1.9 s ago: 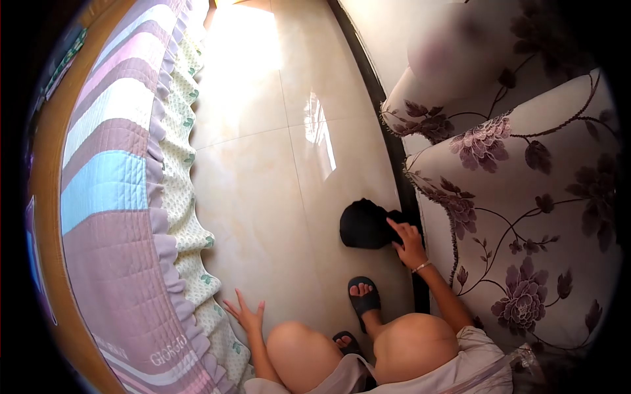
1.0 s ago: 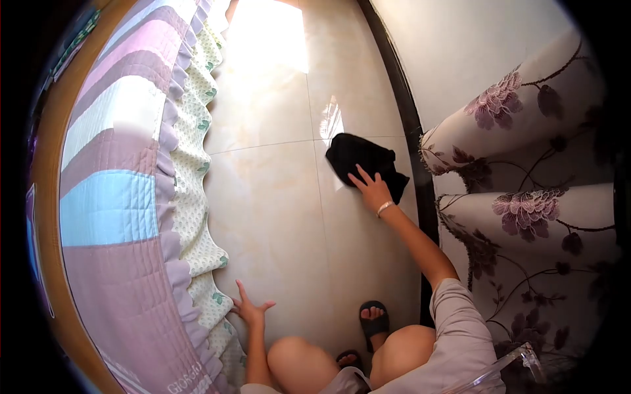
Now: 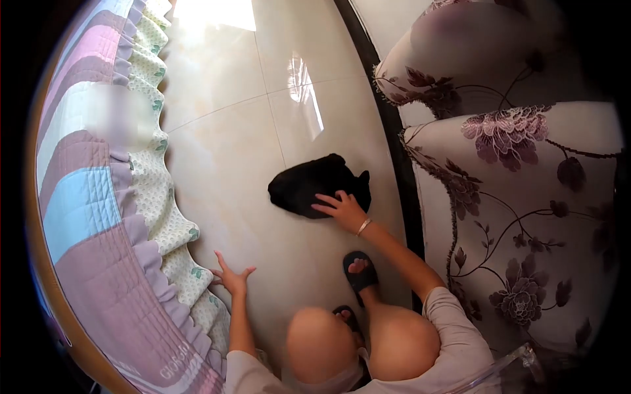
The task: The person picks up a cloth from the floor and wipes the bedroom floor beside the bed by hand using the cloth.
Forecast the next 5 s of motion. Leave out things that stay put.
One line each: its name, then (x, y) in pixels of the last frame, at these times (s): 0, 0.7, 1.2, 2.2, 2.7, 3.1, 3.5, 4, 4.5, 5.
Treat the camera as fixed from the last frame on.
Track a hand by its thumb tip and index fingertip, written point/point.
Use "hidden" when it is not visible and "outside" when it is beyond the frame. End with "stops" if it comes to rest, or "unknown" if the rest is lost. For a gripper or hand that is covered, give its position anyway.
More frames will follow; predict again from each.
black cleaning cloth: (315, 185) (384, 223) (401, 331) (353, 270) (270, 325) (307, 335) (358, 343) (389, 304) (361, 366) (379, 327)
left hand: (254, 270)/(214, 252) (263, 292)/(239, 276) (275, 323)/(265, 307) (312, 372)/(311, 370) (310, 377)/(309, 373) (304, 379)/(305, 374) outside (306, 372)/(302, 365) unknown
right hand: (334, 212)/(316, 204) (389, 245)/(381, 236) (395, 343)/(389, 339) (332, 280)/(339, 266) (273, 342)/(258, 344) (320, 340)/(313, 347) (359, 351)/(346, 354) (383, 315)/(378, 306) (361, 373)/(355, 373) (359, 335)/(364, 326)

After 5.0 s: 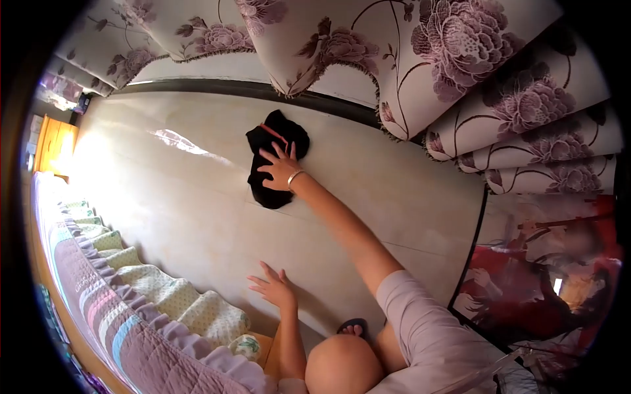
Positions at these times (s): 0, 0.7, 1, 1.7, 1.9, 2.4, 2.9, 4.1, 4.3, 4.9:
black cleaning cloth: (276, 156) (362, 155) (440, 186) (473, 234) (463, 209) (445, 219) (352, 174) (396, 332) (394, 333) (400, 364)
left hand: (281, 273)/(261, 263) (282, 273)/(261, 265) (280, 271)/(260, 264) (280, 269)/(261, 263) (281, 269)/(261, 261) (290, 268)/(273, 257) (300, 271)/(292, 257) (313, 381)/(309, 371) (310, 382)/(310, 373) (300, 365)/(301, 358)
right hand: (264, 184)/(260, 172) (365, 164)/(359, 145) (432, 194)/(440, 182) (479, 247)/(490, 238) (456, 216)/(465, 205) (435, 226)/(444, 214) (350, 192)/(339, 178) (392, 347)/(378, 342) (398, 345)/(380, 342) (395, 372)/(389, 365)

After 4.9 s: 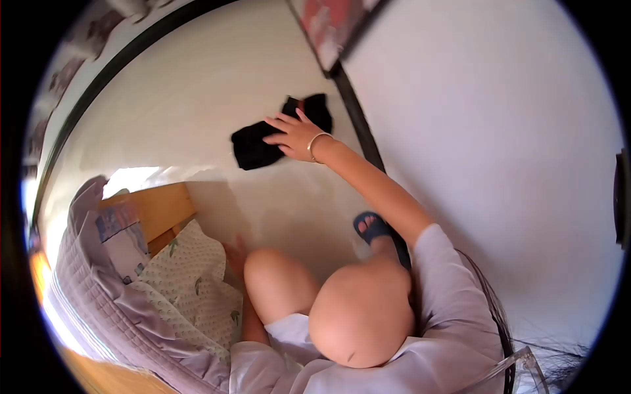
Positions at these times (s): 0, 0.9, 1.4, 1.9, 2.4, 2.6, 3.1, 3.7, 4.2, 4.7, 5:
black cleaning cloth: (279, 132) (280, 136) (341, 213) (334, 169) (255, 201) (238, 231) (305, 238) (319, 190) (294, 187) (313, 131) (363, 240)
left hand: (245, 247)/(235, 235) (259, 257)/(238, 239) (258, 259)/(242, 250) (219, 316)/(215, 300) (209, 359)/(182, 340) (199, 352)/(179, 330) (243, 271)/(235, 267) (265, 273)/(257, 264) (261, 272)/(254, 265) (265, 270)/(242, 260) (268, 271)/(243, 261)
right hand: (284, 147)/(270, 143) (282, 152)/(276, 131) (347, 225)/(335, 217) (348, 175)/(343, 168) (240, 210)/(220, 203) (218, 266)/(201, 258) (313, 262)/(297, 271) (336, 184)/(324, 182) (305, 189)/(288, 198) (340, 142)/(314, 136) (379, 254)/(363, 246)

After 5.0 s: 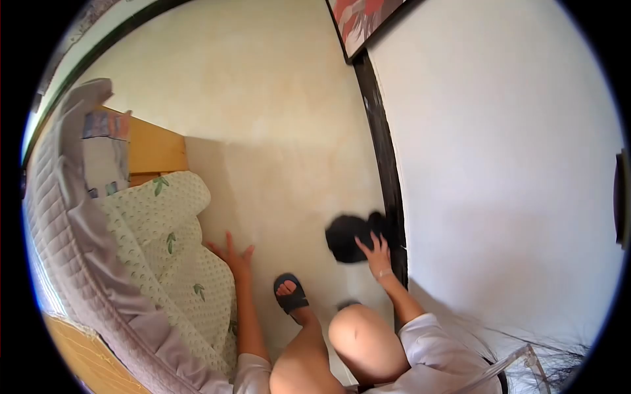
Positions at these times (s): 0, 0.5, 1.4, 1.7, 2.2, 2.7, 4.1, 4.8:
black cleaning cloth: (357, 236) (363, 254) (368, 242) (330, 230) (278, 332) (290, 280) (369, 318) (280, 338)
left hand: (251, 250)/(227, 233) (262, 305)/(249, 294) (302, 360)/(279, 355) (309, 358)/(288, 349) (281, 382)/(263, 379) (285, 378)/(270, 375) (296, 379)/(293, 372) outside
right hand: (372, 254)/(357, 241) (376, 267)/(362, 256) (360, 248)/(369, 234) (319, 240)/(325, 222) (283, 346)/(274, 348) (311, 281)/(296, 287) (375, 328)/(372, 320) (269, 355)/(261, 346)

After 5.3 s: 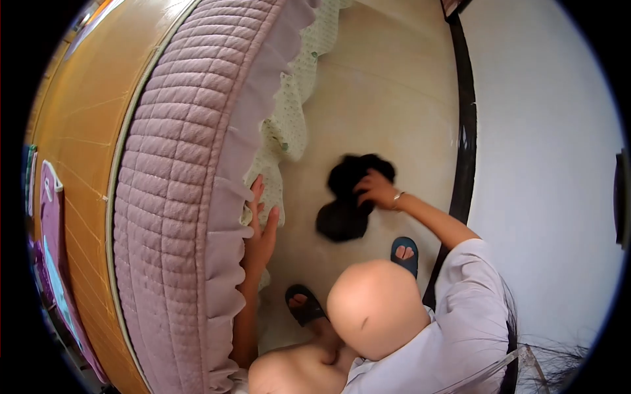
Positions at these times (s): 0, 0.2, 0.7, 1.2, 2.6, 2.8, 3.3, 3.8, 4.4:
black cleaning cloth: (353, 194) (409, 166) (423, 200) (403, 299) (391, 271) (393, 271) (389, 301) (412, 271) (307, 289)
left hand: (277, 211)/(263, 180) (282, 202)/(270, 176) (292, 233)/(276, 215) (301, 261)/(296, 233) (302, 262)/(297, 229) (296, 265)/(291, 244) (277, 357)/(276, 351) outside outside
right hand: (372, 200)/(362, 205) (426, 181)/(414, 174) (424, 235)/(422, 214) (392, 319)/(397, 303) (391, 300)/(386, 291) (392, 299)/(389, 289) (373, 319)/(378, 308) (396, 275)/(411, 267) (307, 309)/(301, 302)

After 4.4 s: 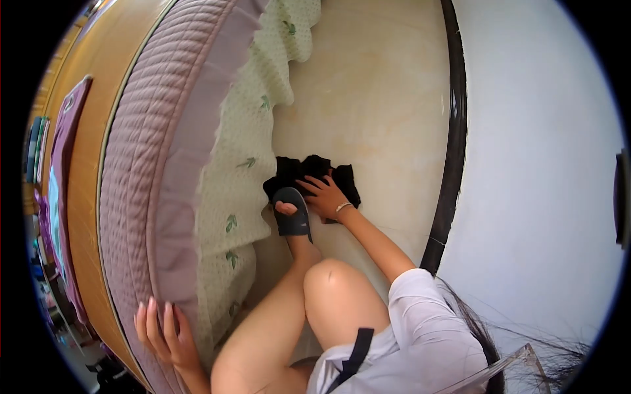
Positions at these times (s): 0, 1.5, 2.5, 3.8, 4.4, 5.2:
black cleaning cloth: (314, 182) (334, 256) (398, 252) (365, 193) (307, 212) (408, 188)
left hand: (165, 310)/(163, 307) (244, 259)/(230, 234) (252, 253)/(242, 234) (287, 259)/(283, 249) (271, 273)/(274, 268) (291, 265)/(277, 226)
right hand: (313, 207)/(307, 199) (326, 270)/(321, 265) (411, 259)/(411, 250) (376, 201)/(380, 193) (300, 236)/(292, 230) (409, 211)/(395, 195)

